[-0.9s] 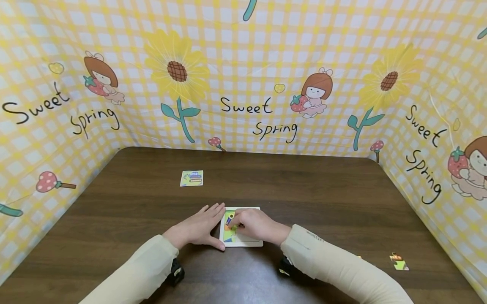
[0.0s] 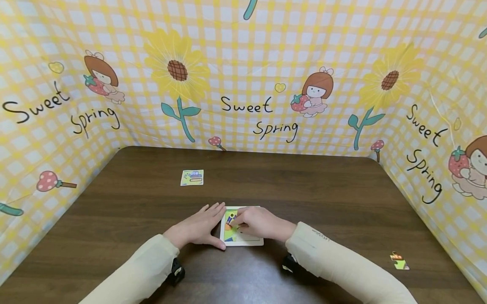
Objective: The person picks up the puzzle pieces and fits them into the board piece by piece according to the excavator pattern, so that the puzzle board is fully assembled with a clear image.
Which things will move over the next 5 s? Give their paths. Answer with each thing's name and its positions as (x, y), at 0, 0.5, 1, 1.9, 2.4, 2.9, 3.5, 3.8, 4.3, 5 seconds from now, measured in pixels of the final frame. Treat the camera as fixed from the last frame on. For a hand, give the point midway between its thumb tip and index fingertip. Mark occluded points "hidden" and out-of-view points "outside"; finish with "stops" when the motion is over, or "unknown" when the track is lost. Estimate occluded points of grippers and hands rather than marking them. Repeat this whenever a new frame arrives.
green edge puzzle piece with orange track: hidden (354, 260) (355, 259) (325, 233) (272, 226) (242, 234) stops
right hand: (228, 226) (289, 226) (342, 257) (319, 235) (268, 227) (239, 235) stops

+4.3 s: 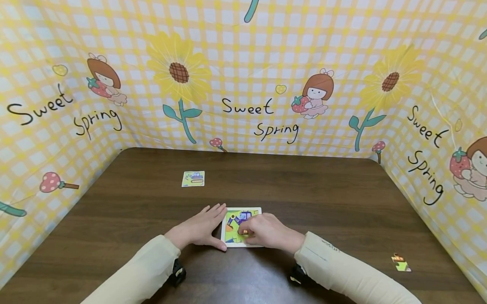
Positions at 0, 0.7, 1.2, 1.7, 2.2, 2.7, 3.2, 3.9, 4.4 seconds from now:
green and orange corner puzzle piece: (401, 263) (401, 263) (401, 263) (401, 263) (400, 262) (399, 261) (399, 260) (373, 238) (312, 218)
right hand: (235, 237) (237, 234) (295, 219) (358, 235) (385, 254) (385, 256) (388, 259) (360, 236) (307, 219)

